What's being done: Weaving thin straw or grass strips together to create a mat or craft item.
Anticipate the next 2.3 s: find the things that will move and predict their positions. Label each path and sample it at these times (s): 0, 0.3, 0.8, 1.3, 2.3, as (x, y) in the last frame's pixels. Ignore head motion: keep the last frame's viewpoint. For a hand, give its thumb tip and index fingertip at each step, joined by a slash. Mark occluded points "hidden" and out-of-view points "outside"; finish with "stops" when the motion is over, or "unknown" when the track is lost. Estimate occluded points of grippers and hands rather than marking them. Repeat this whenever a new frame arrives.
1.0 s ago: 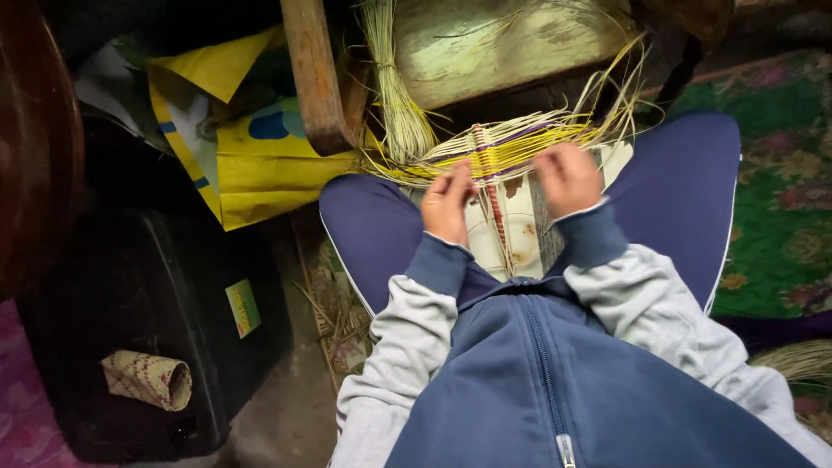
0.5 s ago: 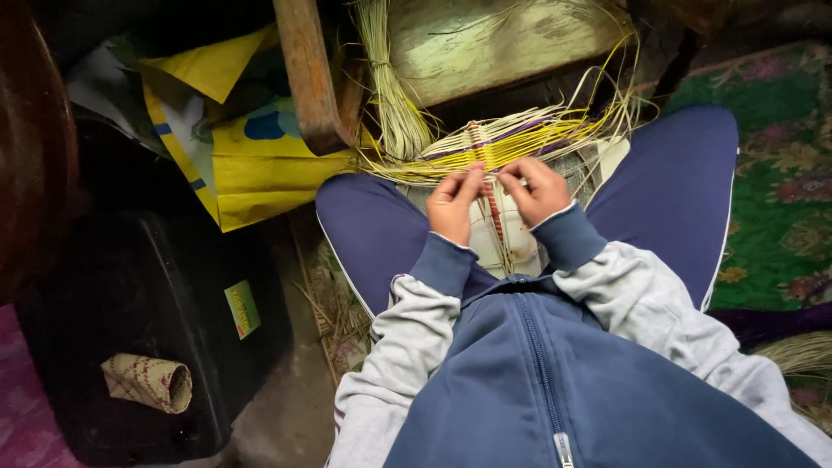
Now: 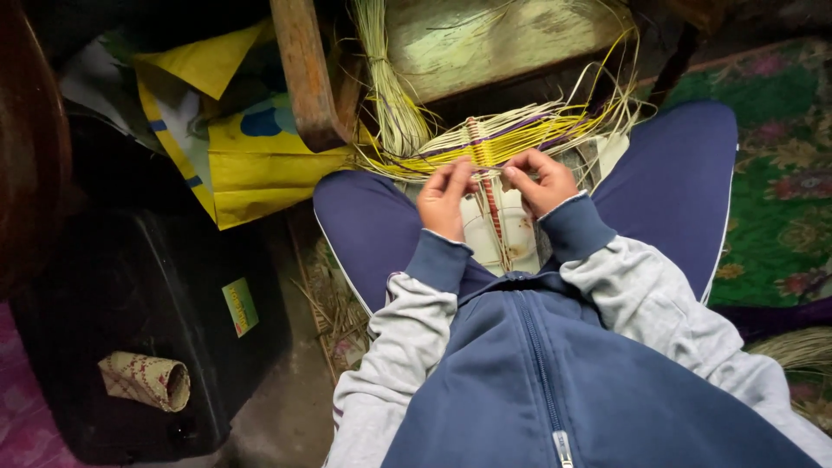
pale straw strip: (487, 170) (488, 170) (492, 167) (490, 167) (450, 182)
left hand: (466, 166)/(464, 160) (469, 166)/(467, 161) (480, 171)/(477, 163) (490, 172)/(486, 170) (491, 178)/(486, 168)
right hand: (511, 170)/(509, 169) (510, 169)/(508, 165) (508, 169)/(505, 167) (493, 172)/(494, 167) (493, 175)/(492, 171)

